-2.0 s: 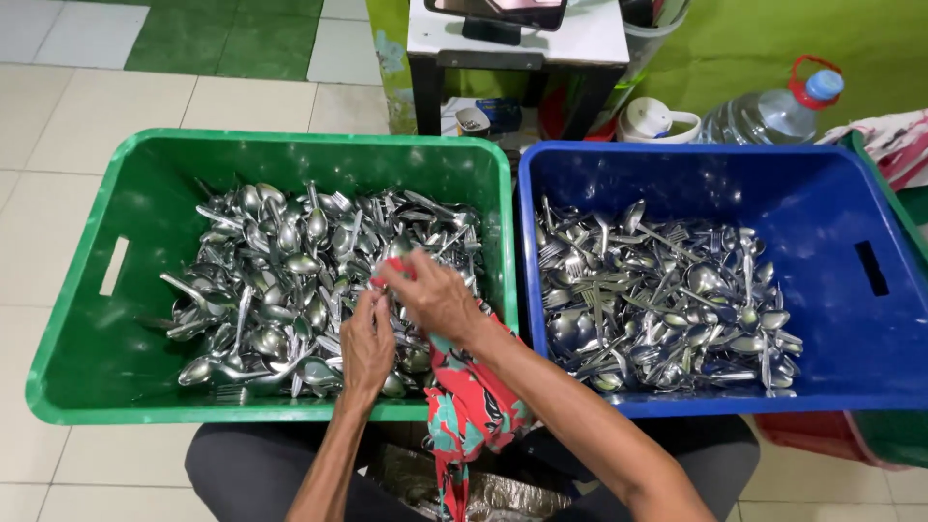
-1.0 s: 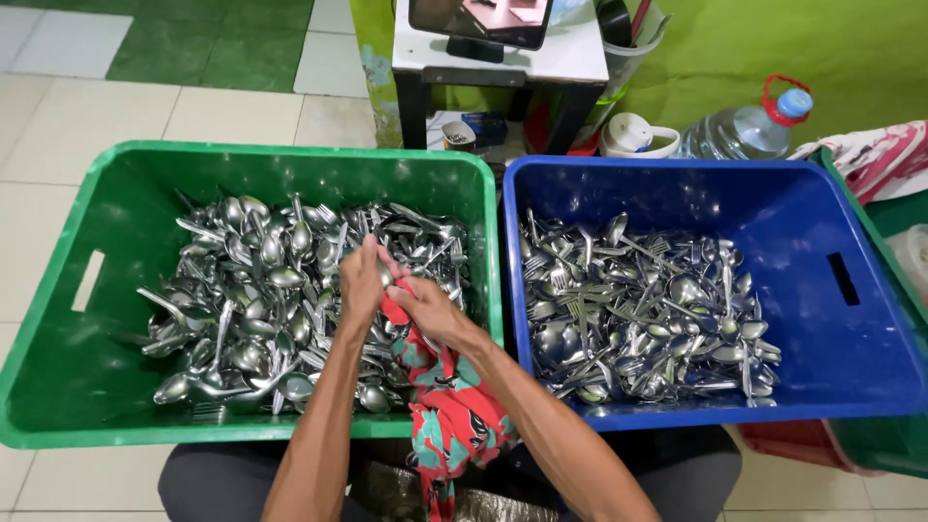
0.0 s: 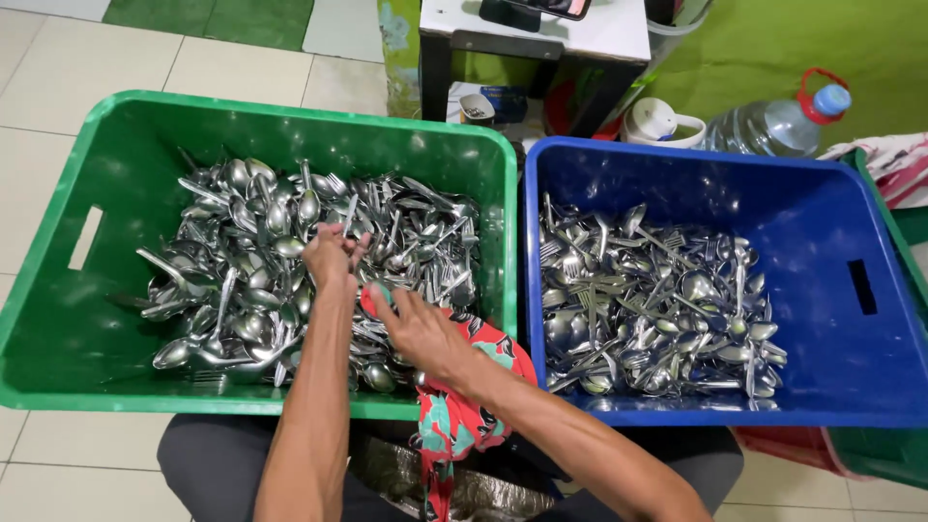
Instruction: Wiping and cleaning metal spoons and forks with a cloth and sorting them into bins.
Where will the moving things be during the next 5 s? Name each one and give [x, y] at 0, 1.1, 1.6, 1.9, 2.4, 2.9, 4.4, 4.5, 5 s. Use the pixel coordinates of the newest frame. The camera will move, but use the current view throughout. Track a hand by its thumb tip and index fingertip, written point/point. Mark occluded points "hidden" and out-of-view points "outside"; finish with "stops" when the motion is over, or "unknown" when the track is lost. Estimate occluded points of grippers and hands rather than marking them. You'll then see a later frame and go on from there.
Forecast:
metal spoon: [345, 257] [383, 262] [427, 290] [406, 269] [321, 276] [381, 311] [380, 258] [373, 271] [389, 270]
left hand: [322, 228]/[343, 227] [382, 276]/[394, 287] [406, 297]/[401, 265] [393, 244]/[421, 236] [289, 215]/[321, 213] [349, 243]/[377, 222] [383, 253]/[402, 244] [365, 254]/[387, 250] [391, 288]/[396, 264]
right hand: [400, 317]/[376, 290] [419, 250]/[407, 232] [416, 266]/[413, 257] [396, 266]/[407, 274] [383, 306]/[375, 291] [407, 268]/[394, 246] [387, 285]/[410, 302] [399, 281]/[410, 292] [407, 252]/[408, 233]

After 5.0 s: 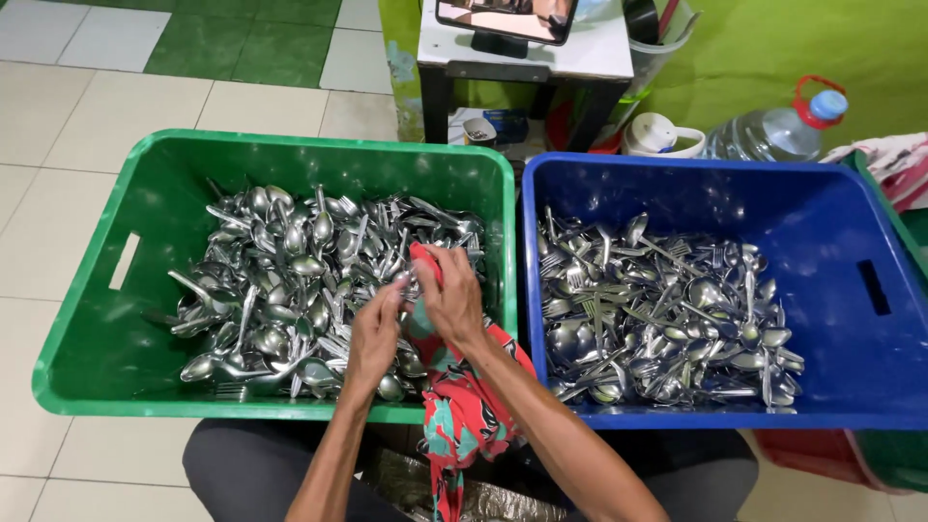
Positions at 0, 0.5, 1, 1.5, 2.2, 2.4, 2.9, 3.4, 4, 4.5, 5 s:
red and teal patterned cloth: [464, 399] [464, 415] [457, 422] [463, 413] [466, 411] [464, 393] [472, 406] [474, 402] [467, 378] [468, 403] [468, 408]
metal spoon: [402, 286] [346, 282] [691, 241] hidden hidden hidden hidden hidden hidden hidden hidden
metal spoon: hidden hidden hidden hidden [386, 269] [391, 269] [409, 271] [410, 290] [395, 269] [417, 284] [407, 279]
left hand: [403, 302]/[408, 280] [346, 281]/[341, 272] [413, 206]/[422, 190] [363, 279]/[362, 277] [370, 289]/[368, 303] [371, 300]/[380, 312] [388, 298]/[395, 315] [395, 304]/[398, 327] [373, 305]/[385, 325] [419, 312]/[409, 296] [404, 248]/[403, 233]
right hand: [417, 268]/[419, 251] [398, 307]/[398, 302] [414, 346]/[414, 340] [414, 350]/[418, 345] [418, 309]/[419, 304] [432, 271]/[433, 249] [408, 294]/[405, 289] [427, 267]/[431, 269] [450, 246]/[451, 247] [429, 258]/[440, 255] [399, 280]/[398, 265]

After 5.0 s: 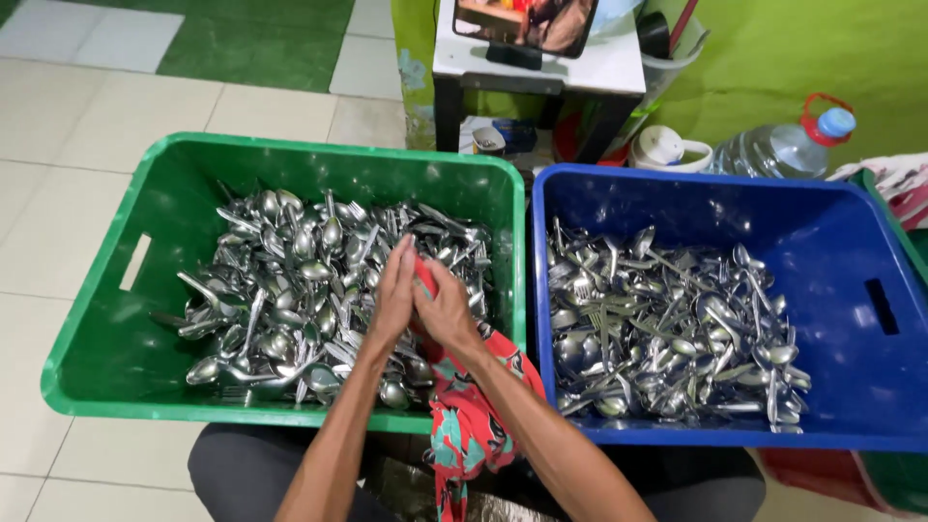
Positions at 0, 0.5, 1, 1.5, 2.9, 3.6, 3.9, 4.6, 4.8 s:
metal spoon: [412, 283] [394, 277] [385, 282] [397, 276] [378, 265] [426, 291] [422, 297] [415, 298] [403, 297]
left hand: [410, 252]/[409, 236] [370, 250]/[398, 255] [371, 241]/[393, 234] [378, 251]/[385, 228] [377, 264]/[406, 274] [421, 314]/[432, 302] [435, 328]/[443, 306] [414, 280]/[434, 273] [388, 272]/[406, 267]
right hand: [404, 283]/[403, 268] [403, 309]/[387, 307] [431, 294]/[423, 301] [413, 298]/[405, 294] [397, 310]/[402, 304] [442, 262]/[431, 258] [431, 276]/[430, 246] [406, 313]/[403, 319] [408, 314]/[414, 337]

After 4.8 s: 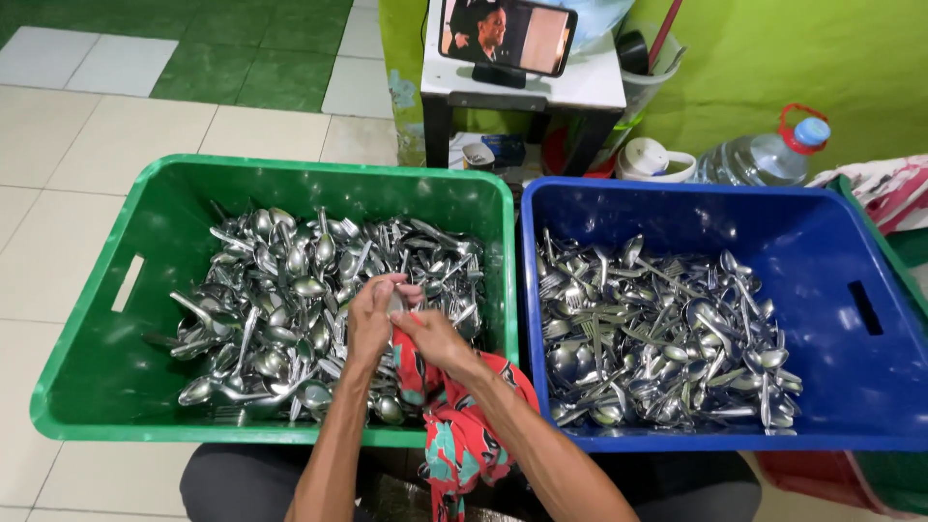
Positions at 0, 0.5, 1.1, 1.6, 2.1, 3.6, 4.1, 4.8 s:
metal spoon: [396, 306] [394, 330] [379, 312] [383, 307] [381, 315] [382, 320] [377, 308] [409, 322]
left hand: [381, 281]/[399, 276] [368, 278]/[403, 285] [354, 278]/[400, 275] [355, 279]/[394, 278] [360, 280]/[375, 290] [358, 284]/[390, 277] [349, 289]/[375, 283] [420, 294]/[415, 283]
right hand: [402, 322]/[408, 345] [420, 295]/[403, 284] [376, 340]/[374, 302] [385, 338]/[384, 323] [415, 310]/[404, 306] [383, 336]/[377, 299] [391, 334]/[390, 328] [413, 330]/[416, 317]

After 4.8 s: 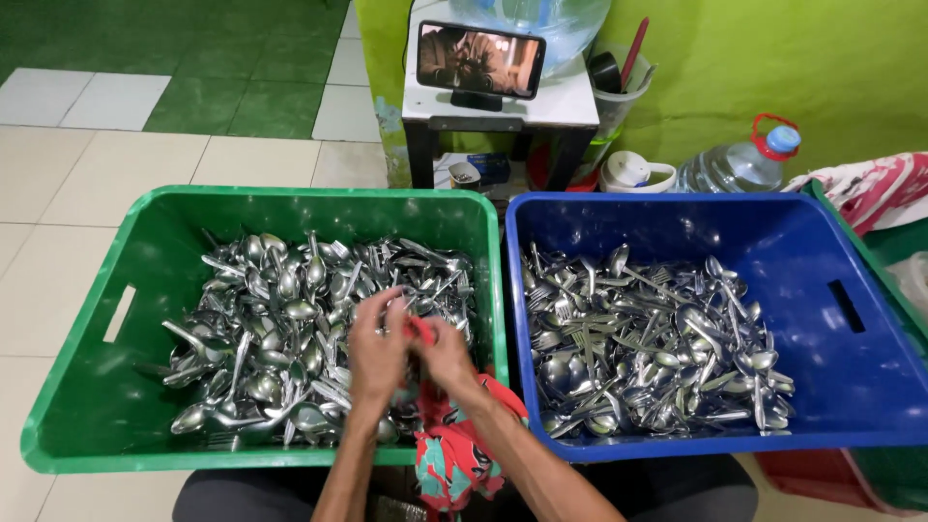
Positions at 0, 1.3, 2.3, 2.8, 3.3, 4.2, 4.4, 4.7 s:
red and teal patterned cloth: [457, 442] [458, 394] [468, 424] [468, 430] [465, 425] [472, 437] [471, 433] [471, 427]
metal spoon: hidden hidden [393, 314] [393, 324] [412, 325] [432, 326] [434, 317] [409, 308]
left hand: [407, 305]/[403, 295] [368, 316]/[374, 315] [386, 330]/[399, 335] [387, 338]/[400, 348] [403, 354]/[406, 356] [438, 357]/[426, 353] [424, 349]/[430, 354] [405, 348]/[413, 365]
right hand: [407, 342]/[409, 329] [456, 281]/[458, 263] [404, 318]/[398, 288] [411, 307]/[397, 281] [420, 298]/[411, 284] [439, 309]/[435, 320] [434, 300]/[433, 315] [446, 290]/[441, 303]

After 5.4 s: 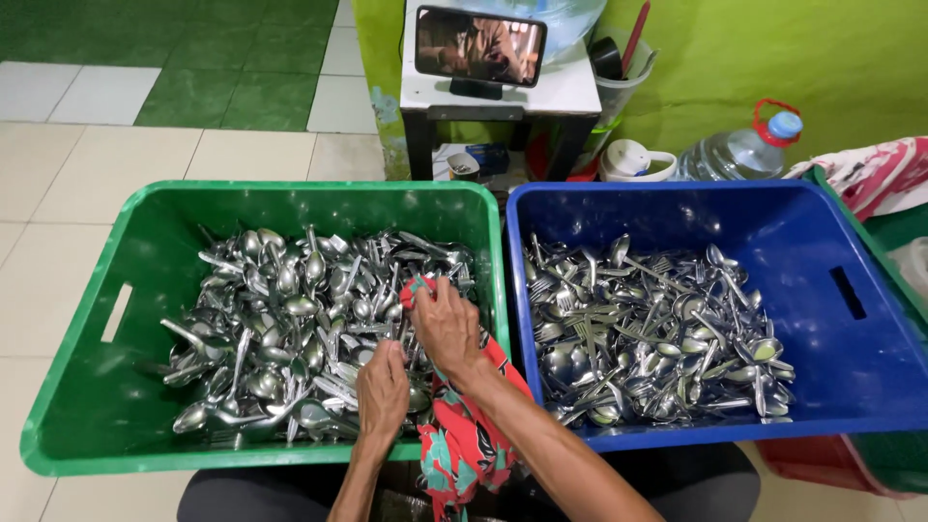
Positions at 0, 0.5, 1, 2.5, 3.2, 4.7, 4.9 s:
red and teal patterned cloth: [464, 428] [470, 433] [468, 437] [470, 443] stops
metal spoon: [405, 322] [415, 333] [393, 331] [347, 353] [394, 336] [375, 338] [364, 343]
left hand: [391, 347]/[403, 362] [412, 361]/[412, 346] [390, 303]/[399, 299] [303, 323]/[333, 315] [358, 305]/[409, 297] [347, 309]/[388, 311] [323, 320]/[351, 323]
right hand: [424, 300]/[426, 301] [407, 321]/[429, 308] [389, 365]/[401, 352] [392, 350]/[394, 347] [397, 332]/[392, 315] [380, 363]/[381, 364] [386, 390]/[381, 377]

